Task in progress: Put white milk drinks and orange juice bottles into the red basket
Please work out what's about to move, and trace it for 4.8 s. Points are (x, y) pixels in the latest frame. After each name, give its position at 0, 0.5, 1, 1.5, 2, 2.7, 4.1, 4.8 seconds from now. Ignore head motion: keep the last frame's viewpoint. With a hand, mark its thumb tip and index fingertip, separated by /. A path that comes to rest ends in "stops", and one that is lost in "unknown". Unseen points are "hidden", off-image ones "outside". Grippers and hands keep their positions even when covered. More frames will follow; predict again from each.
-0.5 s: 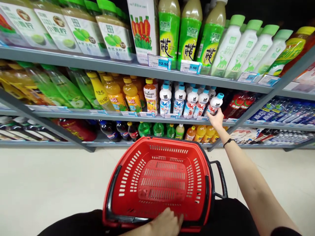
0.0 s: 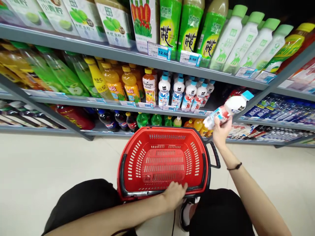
white milk drink bottle with blue cap and red label: (226, 111) (176, 142) (158, 143) (156, 149) (153, 142) (149, 149) (143, 151) (143, 150)
left hand: (182, 202)/(185, 185) (173, 124)/(176, 121) (163, 143)/(162, 122) (158, 144)/(159, 125) (150, 126)/(156, 118) stops
right hand: (216, 117)/(223, 112) (174, 152)/(179, 134) (160, 160)/(160, 152) (159, 162)/(163, 160) (167, 155)/(162, 150) (159, 167)/(164, 154) (160, 166)/(158, 157) (160, 166)/(159, 156)

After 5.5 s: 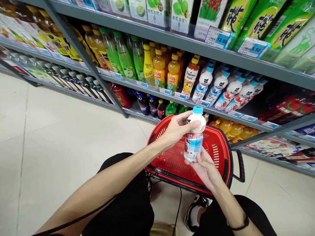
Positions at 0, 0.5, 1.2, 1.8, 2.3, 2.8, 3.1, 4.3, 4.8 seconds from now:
white milk drink bottle with blue cap and red label: (194, 135) (191, 135) (202, 135) (180, 143) (171, 138) stops
white milk drink bottle with blue cap and red label: (242, 97) (242, 97) (242, 97) (242, 97) (242, 97) (242, 97) (242, 97) (239, 116) (203, 130)
left hand: (202, 124)/(202, 114) (200, 124)/(197, 113) (194, 115)/(193, 117) (184, 140)/(181, 136) (173, 137)/(172, 133) (178, 135)/(175, 132) (226, 119)/(222, 118) (278, 106)/(267, 71) (195, 108)/(200, 105)
right hand: (197, 154)/(193, 144) (195, 154)/(191, 145) (211, 143)/(203, 149) (207, 157)/(209, 157) (209, 153)/(208, 154) (211, 154)/(210, 154) (210, 156)/(210, 156) (233, 134)/(221, 129) (217, 142)/(207, 141)

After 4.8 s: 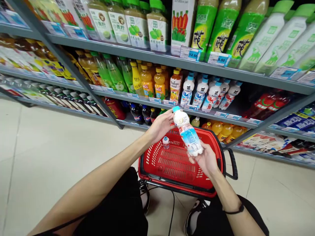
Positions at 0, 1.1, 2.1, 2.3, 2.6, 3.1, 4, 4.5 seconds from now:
white milk drink bottle with blue cap and red label: (188, 132) (186, 133) (190, 142) (187, 142) (184, 145) (178, 139) (188, 138) (188, 138)
left hand: (175, 113)/(181, 109) (161, 107)/(179, 111) (183, 128)/(194, 117) (186, 130)/(192, 116) (188, 131)/(189, 117) (175, 114)/(182, 114) (160, 108)/(188, 118) (175, 114)/(186, 118)
right hand: (199, 141)/(192, 142) (198, 145)/(205, 138) (192, 151)/(181, 158) (185, 153)/(176, 163) (185, 152)/(174, 176) (187, 148)/(177, 157) (196, 150)/(209, 140) (200, 143)/(190, 153)

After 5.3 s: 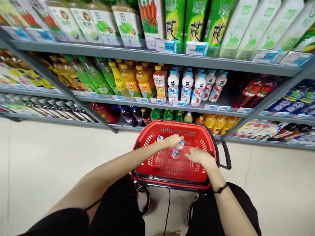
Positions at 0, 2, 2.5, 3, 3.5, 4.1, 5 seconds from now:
white milk drink bottle with blue cap and red label: (178, 150) (168, 143) stops
white milk drink bottle with blue cap and red label: (218, 87) (218, 87) (220, 90) (226, 93) (183, 126) (170, 131) (169, 128)
left hand: (183, 146)/(182, 141) (216, 90)/(218, 82) (223, 88)/(226, 75) (231, 97)/(239, 84) (187, 106)/(185, 104) (161, 122)/(165, 113) (141, 104)/(162, 107)

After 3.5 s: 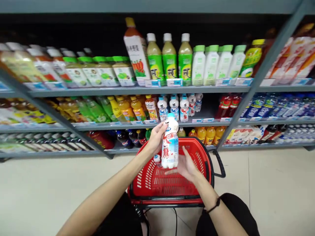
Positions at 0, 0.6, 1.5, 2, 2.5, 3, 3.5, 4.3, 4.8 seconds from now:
white milk drink bottle with blue cap and red label: (170, 142) (159, 147) (156, 146) (152, 149) (149, 150) (154, 150) (155, 149) (152, 150) (146, 158)
left hand: (169, 125)/(170, 123) (151, 141)/(155, 132) (135, 128)/(152, 128) (131, 128)/(150, 126) (130, 129)/(148, 125) (145, 135)/(150, 130) (148, 134)/(150, 133) (143, 135)/(149, 133) (144, 136)/(148, 135)
right hand: (183, 146)/(166, 158) (170, 153)/(164, 160) (168, 159)/(176, 146) (169, 166)/(167, 158) (165, 162)/(169, 152) (173, 157)/(164, 169) (173, 158)/(169, 169) (170, 159)/(179, 144) (167, 174)/(159, 168)

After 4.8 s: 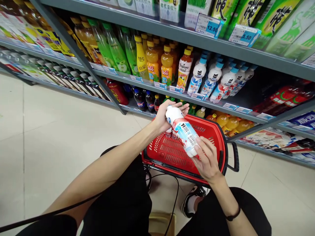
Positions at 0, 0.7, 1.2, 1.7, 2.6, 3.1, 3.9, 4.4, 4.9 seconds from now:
white milk drink bottle with blue cap and red label: (183, 130) (191, 125) (196, 126) (190, 139) (182, 136) stops
white milk drink bottle with blue cap and red label: (235, 81) (235, 81) (235, 81) (235, 81) (235, 81) (235, 81) (248, 89) (214, 121) (191, 127)
left hand: (176, 103)/(180, 104) (176, 99)/(186, 101) (193, 112)/(193, 109) (193, 137)/(193, 134) (185, 133)/(183, 129) (244, 101)/(243, 99) (248, 93)/(257, 87) (223, 116)/(212, 87) (194, 112)/(189, 96)
right hand: (192, 153)/(196, 148) (206, 139)/(200, 138) (209, 136)/(198, 138) (207, 139)/(205, 141) (207, 155)/(202, 153) (203, 153)/(200, 150) (210, 148)/(208, 148) (226, 127)/(202, 131) (198, 142)/(192, 133)

